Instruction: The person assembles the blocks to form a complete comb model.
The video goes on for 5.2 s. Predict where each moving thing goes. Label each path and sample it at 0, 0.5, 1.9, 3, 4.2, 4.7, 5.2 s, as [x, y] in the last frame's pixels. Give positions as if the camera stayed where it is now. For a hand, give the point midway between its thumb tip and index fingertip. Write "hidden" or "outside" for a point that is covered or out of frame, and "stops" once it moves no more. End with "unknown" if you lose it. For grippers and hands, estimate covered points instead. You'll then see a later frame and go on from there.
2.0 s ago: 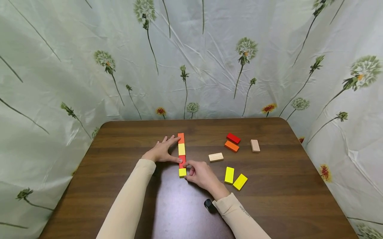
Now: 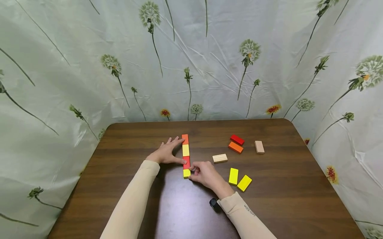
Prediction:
striped natural wood block: [220, 158] [220, 158] [220, 158] [220, 158] [217, 161] [214, 162] [210, 167]
right hand: [188, 176] [188, 176] [187, 176] [201, 165] [217, 164] [213, 167] [210, 173]

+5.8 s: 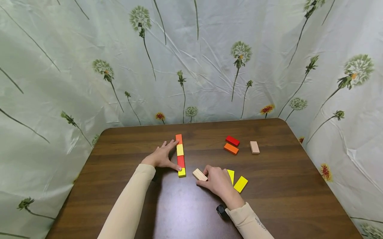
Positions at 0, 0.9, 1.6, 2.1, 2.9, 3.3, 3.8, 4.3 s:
striped natural wood block: [200, 175] [191, 185] [185, 183] stops
right hand: [199, 181] [193, 192] [186, 190] [183, 190] stops

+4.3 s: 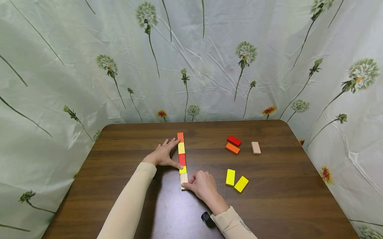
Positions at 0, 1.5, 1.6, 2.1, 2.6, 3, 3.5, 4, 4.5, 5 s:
yellow block: [230, 177] [230, 177] [230, 177] [230, 177] [230, 177] [230, 177] [230, 177] [215, 183] [191, 195] [184, 197]
right hand: [184, 188] [184, 187] [184, 187] [184, 187] [206, 179] [226, 177] [227, 179] [211, 187] [188, 198] [179, 200]

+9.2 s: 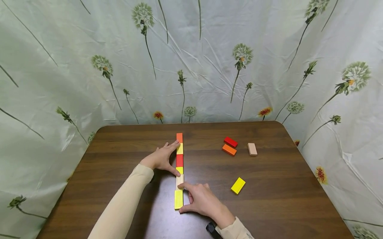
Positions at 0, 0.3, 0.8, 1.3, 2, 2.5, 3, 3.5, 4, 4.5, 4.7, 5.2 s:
right hand: [176, 202] [177, 202] [177, 203] [177, 203] [176, 204] [177, 204] [198, 187] [235, 177] [239, 182] [240, 185] stops

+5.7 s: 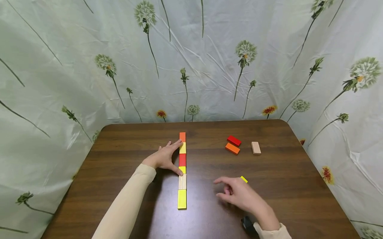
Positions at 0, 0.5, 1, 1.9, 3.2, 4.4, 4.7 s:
yellow block: [183, 170] [183, 170] [183, 170] hidden [183, 178] stops
striped natural wood block: [183, 181] [183, 181] [183, 181] hidden [183, 190] stops
yellow block: [182, 199] [182, 199] [183, 199] [183, 204] [183, 209] stops
yellow block: [244, 180] [244, 180] [244, 180] [244, 180] [238, 184] [212, 157] [205, 149]
right hand: [214, 192] [180, 212] [180, 211] [180, 213] [241, 180] [217, 158] [210, 152]

